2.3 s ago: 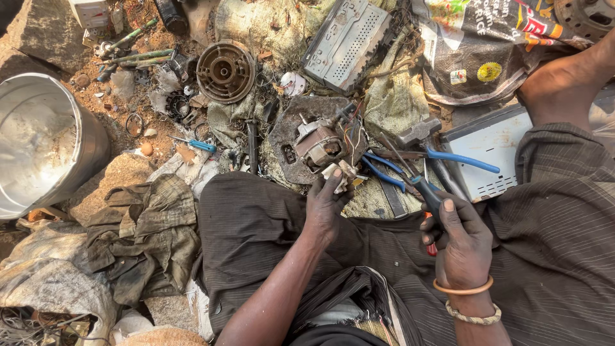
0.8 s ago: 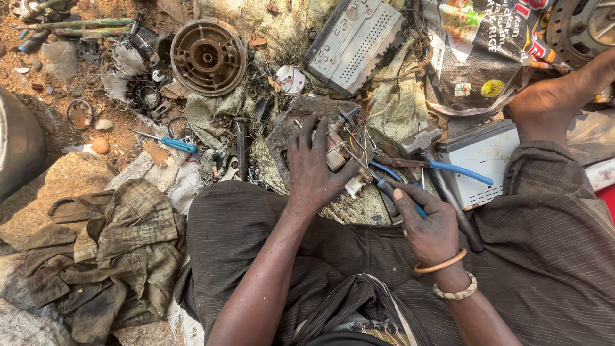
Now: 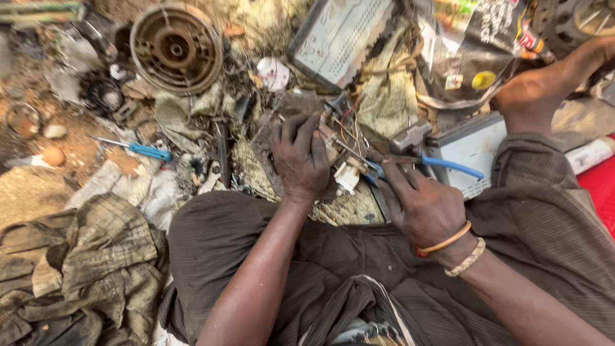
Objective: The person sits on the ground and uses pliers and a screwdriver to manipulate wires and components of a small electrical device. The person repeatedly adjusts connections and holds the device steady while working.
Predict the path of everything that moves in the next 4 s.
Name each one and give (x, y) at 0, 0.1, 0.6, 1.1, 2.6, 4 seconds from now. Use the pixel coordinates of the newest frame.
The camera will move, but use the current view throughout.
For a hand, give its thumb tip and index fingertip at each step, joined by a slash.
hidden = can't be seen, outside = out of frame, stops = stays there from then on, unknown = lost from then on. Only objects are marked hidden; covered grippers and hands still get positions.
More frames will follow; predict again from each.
screwdriver with black and blue handle: (377, 169) (377, 181) (384, 186) (382, 182) (411, 159) (409, 169)
small electric motor with wires and white switch: (325, 146) (328, 155) (332, 149) (331, 147) (333, 142) (333, 127)
left hand: (320, 138)/(319, 121) (320, 137)/(317, 120) (360, 162)/(326, 114) (359, 159)/(326, 114) (324, 132)/(303, 102) (363, 132)/(303, 81)
right hand: (385, 195)/(388, 171) (381, 191)/(388, 176) (392, 183)/(380, 199) (390, 181)/(377, 194) (426, 175)/(440, 168) (427, 185)/(431, 170)

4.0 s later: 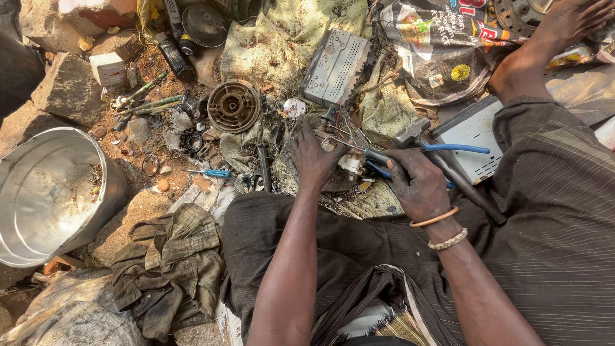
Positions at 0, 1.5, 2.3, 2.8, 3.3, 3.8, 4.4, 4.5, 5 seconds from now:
screwdriver with black and blue handle: (369, 153) (375, 150) (365, 152) (377, 154) (375, 151) (376, 152) (374, 151) (380, 156) (384, 154)
left hand: (352, 146)/(303, 118) (321, 153)/(319, 118) (320, 157)/(320, 129) (320, 154)/(320, 125) (317, 149)/(319, 119) (319, 149)/(320, 121) (320, 155)/(322, 126) stops
right hand: (386, 163)/(388, 151) (393, 156)/(403, 149) (381, 164)/(394, 155) (395, 167)/(406, 158) (399, 152)/(401, 157) (395, 157)/(399, 155) (391, 162)/(402, 151) (409, 155)/(404, 161) (406, 157)/(404, 161)

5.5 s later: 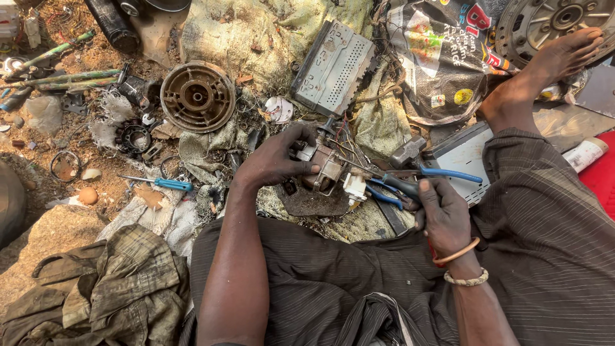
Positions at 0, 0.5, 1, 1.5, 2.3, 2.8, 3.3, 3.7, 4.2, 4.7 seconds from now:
screwdriver with black and blue handle: (387, 179) (387, 183) (391, 177) (358, 164) (284, 105) (284, 107) stops
left hand: (319, 175)/(311, 143) (319, 176)/(311, 144) (317, 176)/(309, 146) (331, 162)/(337, 141) (277, 111)/(276, 113) (280, 113)/(277, 114) (281, 115)/(279, 116) stops
right hand: (418, 187)/(411, 193) (419, 187)/(408, 191) (415, 193)/(424, 180) (377, 185)/(384, 172) (342, 159)/(347, 155) (341, 163)/(348, 159) (343, 162)/(350, 159) (340, 163)/(346, 158) stops

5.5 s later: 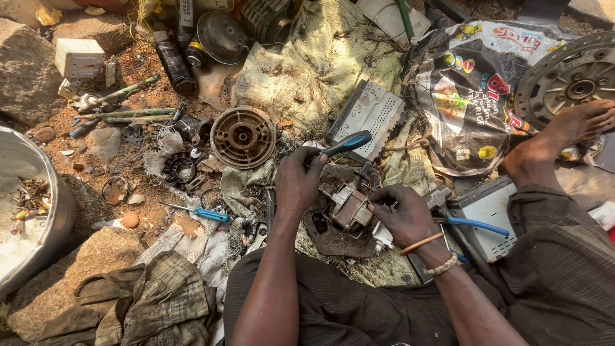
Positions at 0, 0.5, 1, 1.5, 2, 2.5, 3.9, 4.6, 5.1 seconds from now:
screwdriver with black and blue handle: (328, 152) (327, 152) (327, 152) (327, 151) (329, 147) (327, 147) (328, 159) (397, 231) (400, 241)
small electric motor with wires and white switch: (351, 209) (351, 208) (349, 207) (351, 206) (353, 204) (352, 204) (348, 196) (348, 196) (337, 199)
left hand: (325, 158)/(318, 157) (326, 157)/(318, 155) (325, 157)/(318, 154) (326, 156)/(318, 154) (325, 157)/(319, 155) (324, 157)/(317, 154) (329, 160)/(323, 160) (380, 224)/(379, 210) (355, 226)/(313, 182)
right hand: (371, 207)/(374, 201) (372, 206)/(376, 200) (370, 205)/(374, 200) (369, 205)/(377, 193) (374, 201)/(379, 198) (377, 206)/(380, 202) (441, 179)/(442, 182) (390, 249)/(394, 210) (411, 258)/(408, 243)

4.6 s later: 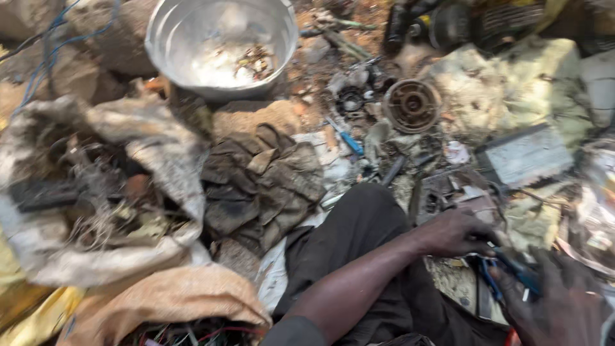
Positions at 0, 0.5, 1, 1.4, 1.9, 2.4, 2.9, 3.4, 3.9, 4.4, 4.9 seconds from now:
screwdriver with black and blue handle: (509, 264) (499, 278) (474, 260) (468, 260) (472, 261) (482, 256) (467, 263) (470, 261) stops
small electric motor with wires and white switch: (478, 208) (466, 204) (467, 196) (468, 199) (470, 201) (472, 198) (476, 208) stops
left hand: (491, 251)/(496, 240) (465, 237)/(460, 176) (472, 227)/(447, 176) (474, 227)/(456, 173) (469, 237)/(459, 171) (465, 229)/(462, 168) (504, 206)/(500, 182) (493, 209)/(495, 211) (493, 208)/(493, 203) (492, 205)/(496, 202) (492, 202)/(495, 201)
right hand: (496, 272)/(526, 244) (502, 297)/(505, 284) (482, 273)/(476, 267) (485, 272)/(466, 274) (481, 267)/(468, 262) (478, 260)/(489, 252) (475, 271)/(469, 263) (481, 269)/(471, 260) stops

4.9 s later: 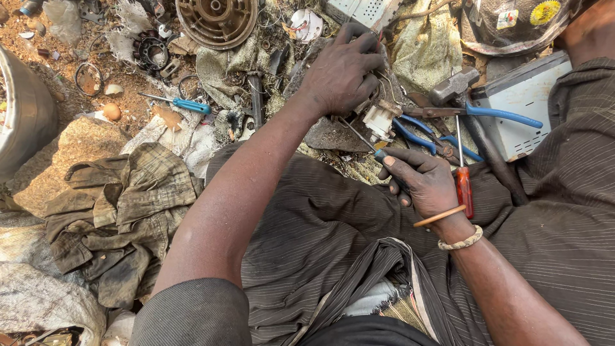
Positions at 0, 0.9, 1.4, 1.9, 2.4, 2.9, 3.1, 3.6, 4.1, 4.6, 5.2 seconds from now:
screwdriver with black and blue handle: (380, 155) (380, 158) (380, 159) (381, 159) (380, 161) (389, 140) (391, 148) (389, 158) (385, 158) (383, 153) (387, 147)
small electric motor with wires and white switch: (357, 92) (357, 96) (360, 97) (360, 97) (366, 97) (374, 94) (377, 92) (368, 95) (347, 95) stops
right hand: (390, 161)/(384, 152) (391, 163)/(385, 155) (390, 164)/(385, 155) (392, 166)/(386, 157) (389, 155)/(380, 168) (387, 144)/(394, 141) (389, 156)/(396, 145) (389, 160)/(397, 149) (387, 175)/(397, 151) (380, 176)/(396, 159) (399, 164)/(401, 149)

